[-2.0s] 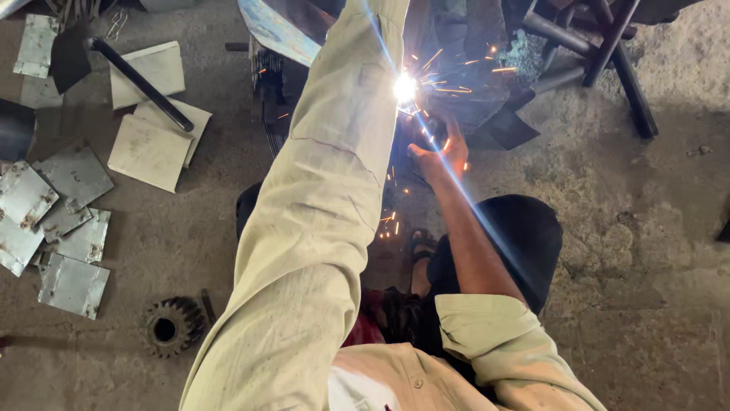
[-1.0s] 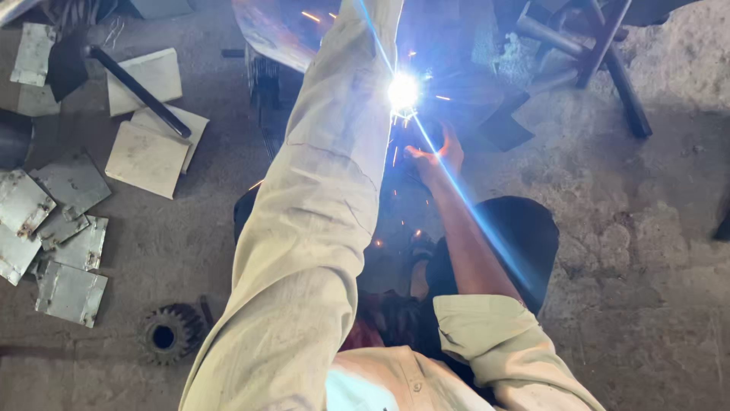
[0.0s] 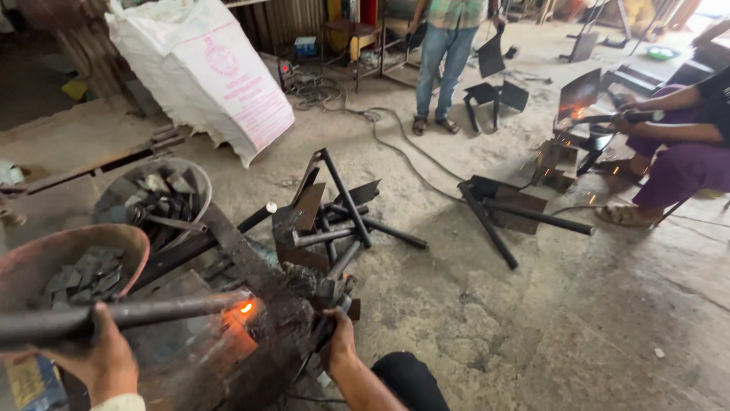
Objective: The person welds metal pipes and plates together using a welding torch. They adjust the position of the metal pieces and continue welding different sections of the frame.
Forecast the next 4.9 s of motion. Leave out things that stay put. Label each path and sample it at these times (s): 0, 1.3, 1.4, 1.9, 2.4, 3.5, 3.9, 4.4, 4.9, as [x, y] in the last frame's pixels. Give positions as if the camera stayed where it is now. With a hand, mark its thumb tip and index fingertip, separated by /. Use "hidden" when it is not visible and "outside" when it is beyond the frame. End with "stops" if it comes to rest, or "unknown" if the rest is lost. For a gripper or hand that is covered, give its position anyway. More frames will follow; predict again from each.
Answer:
black electrode holder: [331, 320] [369, 283] [364, 284] [356, 260] [327, 284] [330, 279] [308, 354] [289, 379] [296, 376]
left hand: [111, 309]/[37, 330] outside outside outside outside outside outside outside outside
right hand: [328, 309]/[322, 315] [371, 275]/[364, 275] [365, 277]/[360, 280] [342, 277]/[346, 280] [323, 306]/[336, 280] [325, 305]/[335, 287] [302, 357]/[297, 351] [299, 394]/[285, 392] [301, 383]/[295, 393]

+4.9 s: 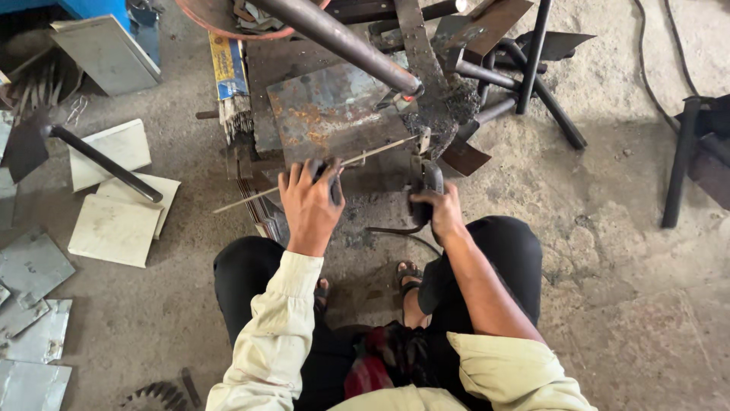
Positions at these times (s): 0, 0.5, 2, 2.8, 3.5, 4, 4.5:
black electrode holder: [424, 180] [427, 178] [486, 192] [498, 187] [514, 186] [522, 191] [514, 187]
thin welding rod: [317, 175] [316, 168] [468, 116] [474, 116] [488, 109] [496, 118] [489, 113]
left hand: [336, 176]/[337, 159] [323, 176]/[329, 150] [324, 149]/[310, 140] [318, 149]/[298, 154] [308, 141]/[291, 148] [288, 131]/[291, 133] [304, 138]/[289, 139]
right hand: [427, 188]/[416, 193] [414, 195]/[417, 190] [451, 207]/[502, 181] [461, 204]/[512, 178] [472, 203]/[531, 176] [478, 200]/[536, 179] [468, 202]/[521, 177]

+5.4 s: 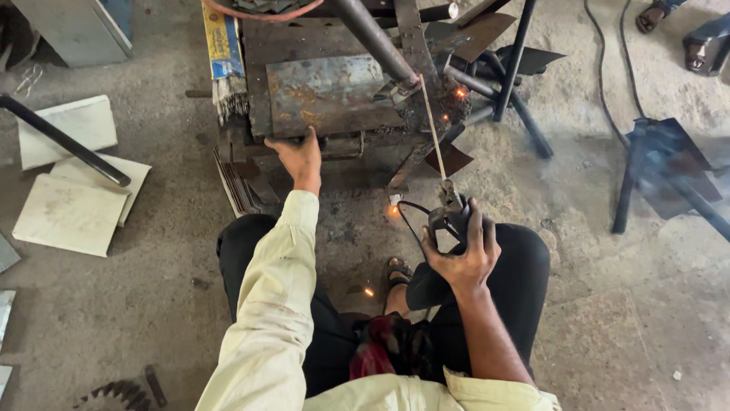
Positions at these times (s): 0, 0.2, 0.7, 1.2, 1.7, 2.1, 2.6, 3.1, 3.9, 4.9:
black electrode holder: [453, 215] [451, 212] [476, 231] [466, 226] [458, 228] [438, 233] [429, 235] [424, 237] [411, 240] [468, 266]
steel pipe with rusty blade plate: [336, 91] [336, 91] [317, 70] [315, 72] [315, 73] [312, 76] [311, 76] [314, 77] [311, 80] [318, 73]
thin welding rod: [432, 128] [429, 127] [447, 133] [432, 141] [424, 147] [413, 153] [405, 155] [401, 157] [387, 166] [423, 175]
left hand: [311, 127]/[271, 132] [310, 126]/[268, 131] [281, 100]/[225, 95] [290, 97]/[233, 86] [292, 99]/[238, 88] [289, 98]/[238, 87] [286, 98]/[237, 90] [289, 99]/[237, 91] [286, 98]/[238, 91] [288, 56]/[235, 42]
right hand: [429, 226]/[474, 199] [426, 225]/[471, 197] [442, 239]/[503, 214] [435, 236]/[492, 212] [429, 240]/[482, 215] [421, 245]/[460, 215] [415, 246]/[447, 218] [411, 249]/[442, 217] [401, 249]/[420, 216] [433, 276]/[494, 254]

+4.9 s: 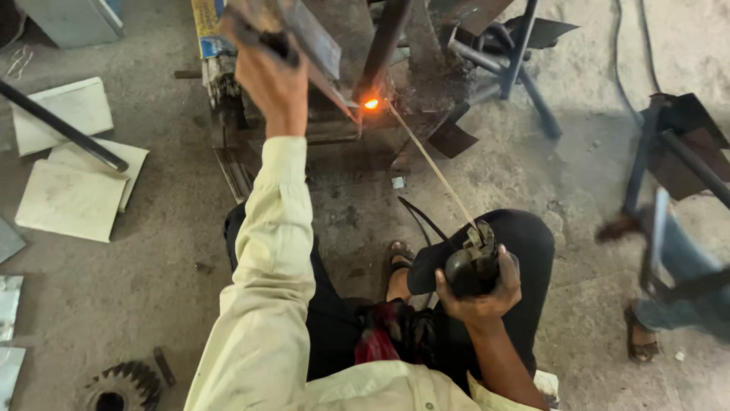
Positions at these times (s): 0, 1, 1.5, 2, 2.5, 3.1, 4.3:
black electrode holder: [474, 260] [455, 234] [469, 233] [455, 233] [459, 230] [441, 230] [442, 228]
steel pipe with rusty blade plate: [322, 51] [351, 53] [353, 51] [357, 50] [356, 46] [354, 41] [351, 36]
thin welding rod: [431, 163] [417, 156] [428, 141] [418, 151] [418, 148] [406, 145] [408, 142]
left hand: [289, 32]/[232, 16] [325, 7]/outside [328, 1]/outside [331, 5]/outside [329, 4]/outside outside [329, 1]/outside
right hand: [438, 269]/[503, 250] [432, 247]/[483, 216] [438, 243]/[498, 219] [428, 243]/[480, 214] [429, 240]/[464, 248] [422, 240]/[460, 211] [424, 238]/[458, 206]

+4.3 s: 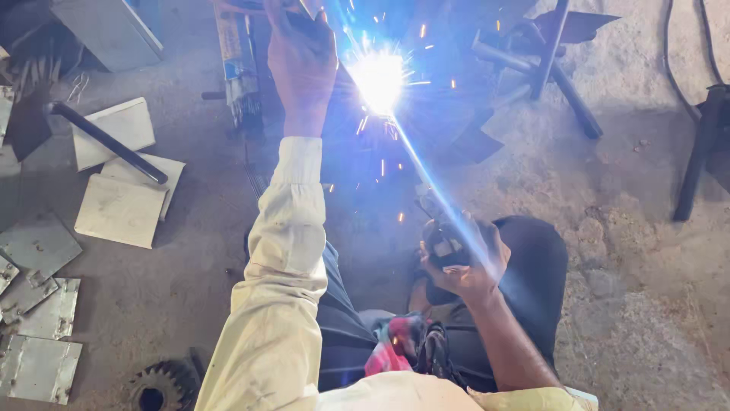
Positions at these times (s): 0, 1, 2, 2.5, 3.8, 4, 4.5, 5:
black electrode holder: [443, 234] [440, 231] [433, 229] [431, 228] [434, 226] [438, 228] [438, 222] [479, 237]
thin welding rod: [405, 148] [404, 146] [397, 148] [397, 147] [398, 143] [404, 143] [404, 140] [436, 123]
left hand: [324, 17]/outside [327, 18]/outside [324, 12]/outside [324, 13]/outside [328, 12]/[300, 1] [327, 8]/[303, 1] [332, 11]/[306, 5] [331, 15]/outside
right hand: [426, 245]/[457, 212] [424, 236]/[443, 236] [421, 241]/[450, 215] [420, 242]/[449, 210] [418, 240]/[451, 209] [418, 237]/[459, 213] [423, 233]/[456, 207] [451, 232]/[503, 218]

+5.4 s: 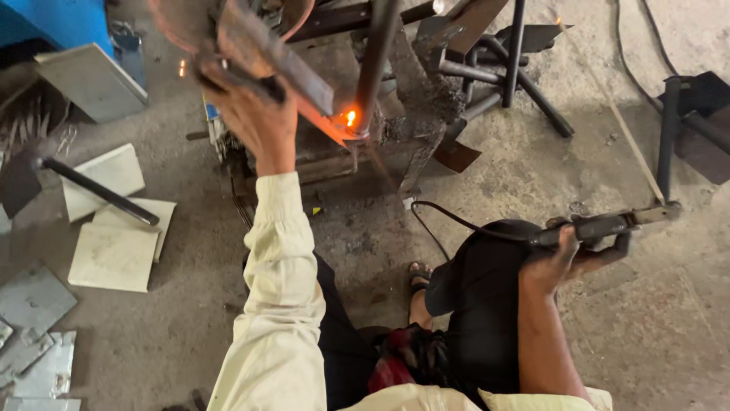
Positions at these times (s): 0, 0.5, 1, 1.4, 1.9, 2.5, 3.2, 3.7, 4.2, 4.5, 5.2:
black electrode holder: [605, 225] [590, 239] [596, 246] [613, 281] [667, 339] [647, 331] [580, 310] [582, 324] [571, 276] [580, 220] [539, 243]
steel pipe with rusty blade plate: [299, 78] [308, 110] [383, 89] [464, 136] [550, 137] outside [557, 188] stops
thin welding rod: [625, 131] [625, 157] [633, 183] [660, 221] outside [712, 287] [676, 260] [647, 239] [590, 178] [573, 127] [508, 180]
left hand: [285, 65]/[207, 52] [277, 21]/[206, 3] [365, 70]/[326, 45] [471, 150]/[459, 130] [495, 136]/[480, 122] [545, 126]/[534, 68] [509, 318]/[515, 292] [532, 338]/[541, 294] [555, 292]/[552, 276] [572, 240]/[564, 228] [541, 256]/[540, 248]
right hand: [568, 228]/[619, 231] [586, 237]/[604, 236] [592, 241]/[598, 243] [620, 271]/[625, 281] [684, 336]/[684, 347] [667, 328]/[664, 338] [594, 305]/[592, 306] [605, 327]/[589, 315] [602, 284]/[597, 266] [649, 235]/[692, 219] [712, 227]/[723, 221]

